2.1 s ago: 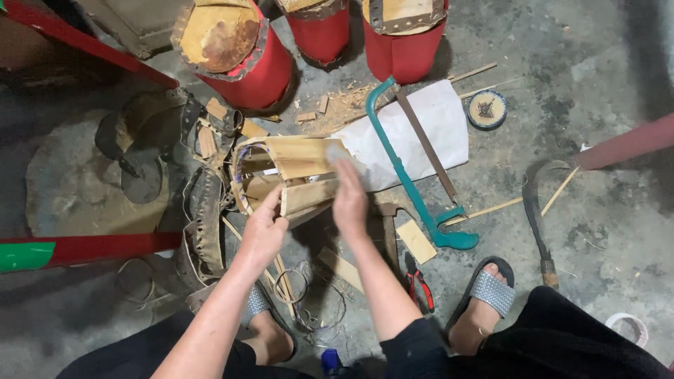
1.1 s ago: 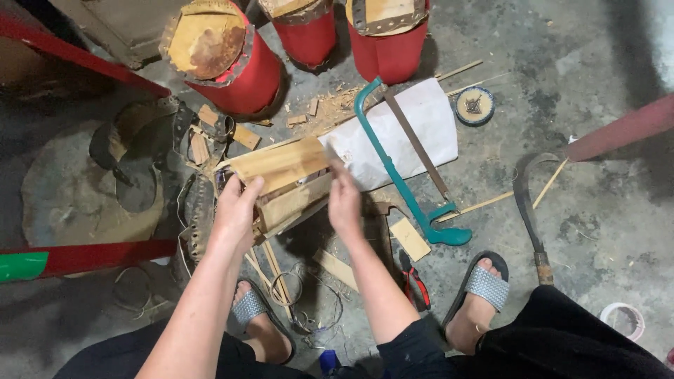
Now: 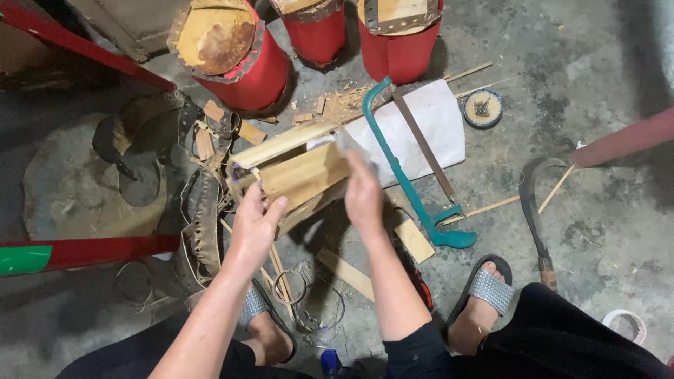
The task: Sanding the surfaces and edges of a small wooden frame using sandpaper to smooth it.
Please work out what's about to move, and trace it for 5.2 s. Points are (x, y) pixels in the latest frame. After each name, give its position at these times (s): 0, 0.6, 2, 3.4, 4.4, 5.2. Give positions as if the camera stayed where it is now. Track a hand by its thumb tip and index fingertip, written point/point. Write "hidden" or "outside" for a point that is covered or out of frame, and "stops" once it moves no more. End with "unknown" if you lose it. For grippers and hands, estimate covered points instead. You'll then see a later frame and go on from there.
sandpaper sheet: (351, 147) (309, 171) (346, 157) (319, 163) (317, 168) (384, 158)
left hand: (278, 200)/(271, 175) (297, 212)/(292, 191) (273, 187)/(274, 182) (293, 206)/(297, 193) (287, 208)/(294, 193) (289, 199)/(300, 209)
right hand: (352, 173)/(342, 151) (314, 189)/(297, 168) (348, 178)/(337, 157) (323, 180)/(310, 165) (329, 187)/(309, 168) (381, 162)/(391, 160)

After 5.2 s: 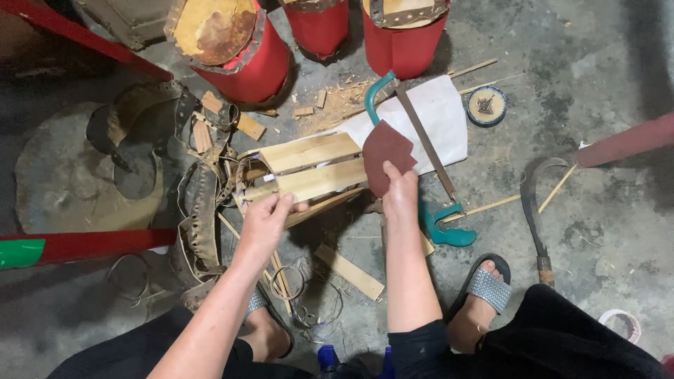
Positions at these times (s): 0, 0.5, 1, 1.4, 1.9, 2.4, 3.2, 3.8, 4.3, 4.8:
cylindrical wooden slat frame: (302, 177) (302, 177) (303, 178) (300, 178) (303, 177) (303, 179) (313, 192) (303, 194) (303, 180) (302, 180)
sandpaper sheet: (386, 155) (392, 152) (368, 160) (364, 158) (384, 155) (363, 156) (351, 158) (344, 151) (344, 158) (311, 169)
left hand: (291, 195)/(302, 206) (289, 195)/(302, 205) (290, 195)/(301, 204) (286, 193)/(298, 204) (286, 195)/(298, 203) (296, 200)/(307, 207) (283, 183)/(273, 185) (275, 191)/(262, 187) (288, 198)/(269, 177) (289, 200)/(275, 178)
right hand: (384, 159)/(394, 157) (395, 156)/(399, 147) (369, 173)/(357, 156) (368, 178)/(353, 156) (390, 175)/(379, 149) (365, 183)/(350, 157) (357, 178)/(346, 160) (354, 181)/(342, 157) (345, 178)/(331, 155) (314, 186)/(299, 172)

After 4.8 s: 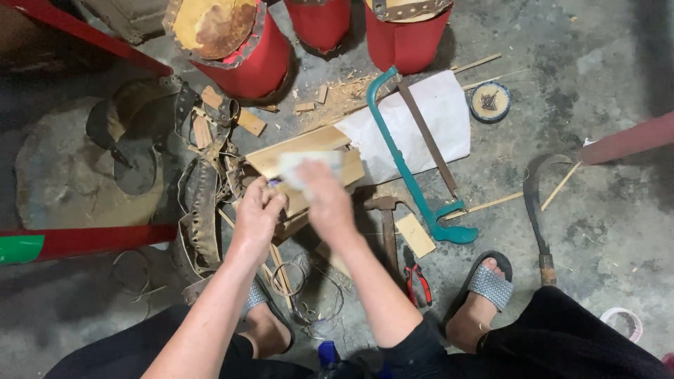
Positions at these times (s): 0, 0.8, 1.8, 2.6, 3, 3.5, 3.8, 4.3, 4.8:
sandpaper sheet: (309, 167) (357, 147) (380, 144) (300, 170) (358, 153) (355, 156) (347, 160) (316, 169) (295, 179)
left hand: (287, 199)/(273, 176) (286, 209)/(277, 182) (287, 199)/(289, 186) (292, 200)/(295, 193) (299, 195)/(285, 193) (265, 168)/(250, 163) (261, 173)/(252, 177) (268, 184)/(259, 179) (266, 184)/(262, 180)
right hand: (312, 185)/(297, 170) (361, 170)/(356, 149) (385, 163)/(378, 140) (308, 187)/(288, 171) (356, 173)/(349, 151) (352, 175)/(345, 156) (351, 180)/(337, 161) (323, 191)/(305, 170) (304, 202)/(279, 182)

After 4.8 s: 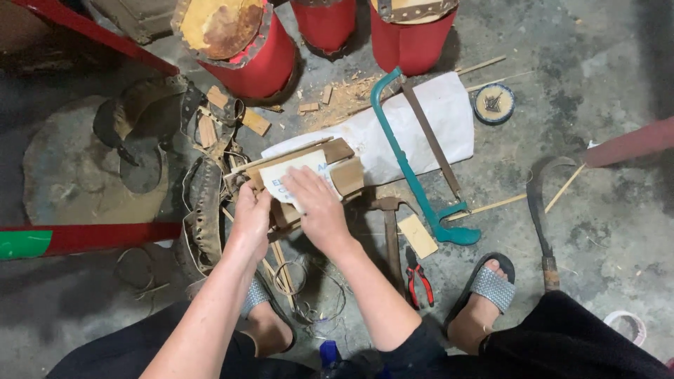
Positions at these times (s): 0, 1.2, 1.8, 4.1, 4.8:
cylindrical wooden slat frame: (295, 185) (291, 168) (298, 186) (313, 184) (303, 176)
sandpaper sheet: (298, 178) (325, 158) (325, 160) (337, 147) (336, 152)
left hand: (269, 183)/(265, 179) (309, 200)/(302, 176) (338, 208)/(335, 192) outside (340, 208)/(336, 195)
right hand: (306, 202)/(282, 181) (324, 181)/(304, 160) (328, 167)/(330, 152) (340, 160)/(344, 142) (333, 163)/(340, 145)

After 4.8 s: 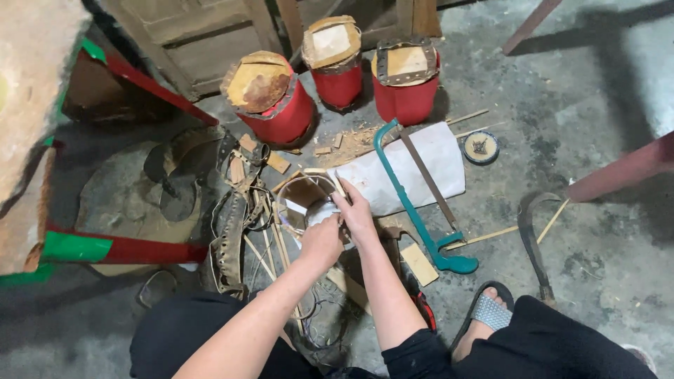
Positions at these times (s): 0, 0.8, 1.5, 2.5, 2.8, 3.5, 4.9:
sandpaper sheet: (338, 184) (356, 172) (321, 186) (373, 180) (326, 184) (348, 196) (306, 193)
left hand: (341, 233)/(339, 222) (319, 218)/(321, 204) (308, 210)/(301, 203) (315, 213)/(312, 207) (306, 213)/(305, 207) (297, 223)/(293, 209) (307, 234)/(309, 231)
right hand: (335, 192)/(342, 179) (357, 182)/(349, 187) (307, 206)/(313, 186) (372, 184)/(366, 188) (310, 197)/(309, 181) (344, 209)/(336, 194) (310, 214)/(293, 200)

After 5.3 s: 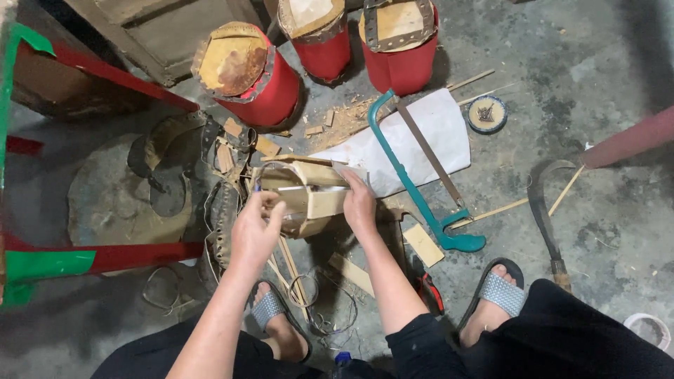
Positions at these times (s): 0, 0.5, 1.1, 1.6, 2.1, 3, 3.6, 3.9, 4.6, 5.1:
cylindrical wooden slat frame: (301, 196) (300, 210) (314, 184) (308, 182) (303, 181) (304, 182) (305, 181) (306, 178) (316, 183) (320, 188)
sandpaper sheet: (351, 175) (338, 182) (371, 154) (339, 167) (353, 166) (351, 168) (330, 171) (315, 178) (319, 174) (344, 166)
left hand: (287, 207)/(280, 198) (286, 196)/(273, 203) (289, 202)/(293, 194) (292, 184)/(292, 173) (275, 180)/(280, 175) (271, 187)/(277, 181) (279, 190)/(284, 184) (280, 184)/(284, 177) (301, 202)/(307, 202) (316, 213)/(319, 206)
right hand: (355, 192)/(340, 172) (339, 198)/(324, 179) (378, 173)/(371, 152) (337, 183)/(320, 172) (349, 179)/(332, 168) (343, 180)/(333, 170) (327, 188)/(313, 178) (311, 199)/(295, 188) (312, 195)/(297, 185) (343, 183)/(327, 171)

